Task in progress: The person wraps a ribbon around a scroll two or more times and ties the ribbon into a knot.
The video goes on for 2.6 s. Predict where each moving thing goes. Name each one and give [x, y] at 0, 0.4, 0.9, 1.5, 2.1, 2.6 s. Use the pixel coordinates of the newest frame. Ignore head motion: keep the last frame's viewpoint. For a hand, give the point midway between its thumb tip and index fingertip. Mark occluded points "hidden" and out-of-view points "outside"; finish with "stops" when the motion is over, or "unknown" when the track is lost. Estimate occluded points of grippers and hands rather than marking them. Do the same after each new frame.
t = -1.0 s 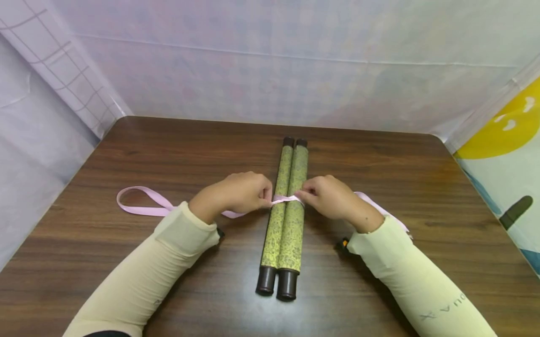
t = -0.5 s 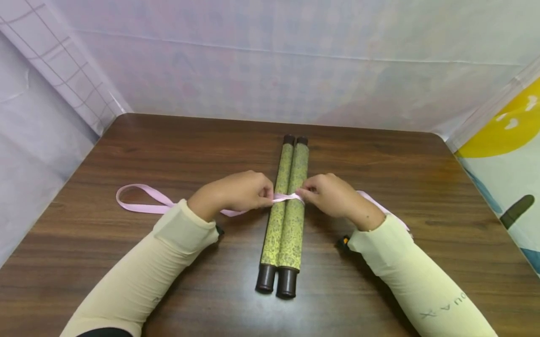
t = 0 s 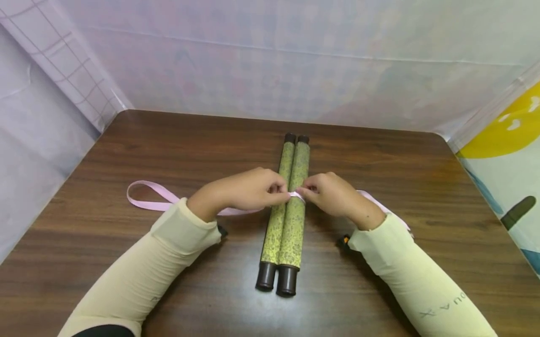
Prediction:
pink satin ribbon: [294, 195] [302, 200] [303, 196] stops
left hand: [283, 202] [301, 207] [302, 201] stops

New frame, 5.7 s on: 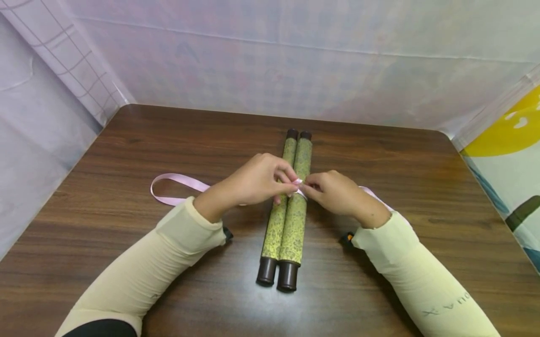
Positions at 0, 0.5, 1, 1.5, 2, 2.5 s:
right hand: [301, 192] [304, 198] [303, 197] [302, 196] [303, 194] [310, 183]

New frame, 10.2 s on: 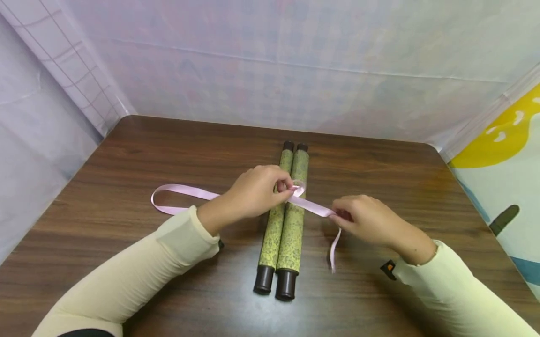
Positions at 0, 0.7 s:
right hand: [330, 220] [362, 216]

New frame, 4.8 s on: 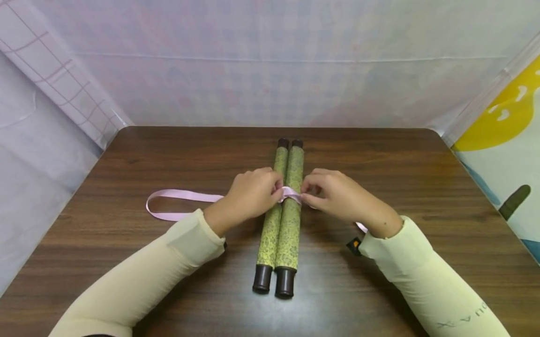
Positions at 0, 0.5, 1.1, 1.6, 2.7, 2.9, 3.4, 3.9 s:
right hand: [298, 197] [297, 199] [296, 199] [296, 199] [284, 188] [284, 190] [296, 188] unknown

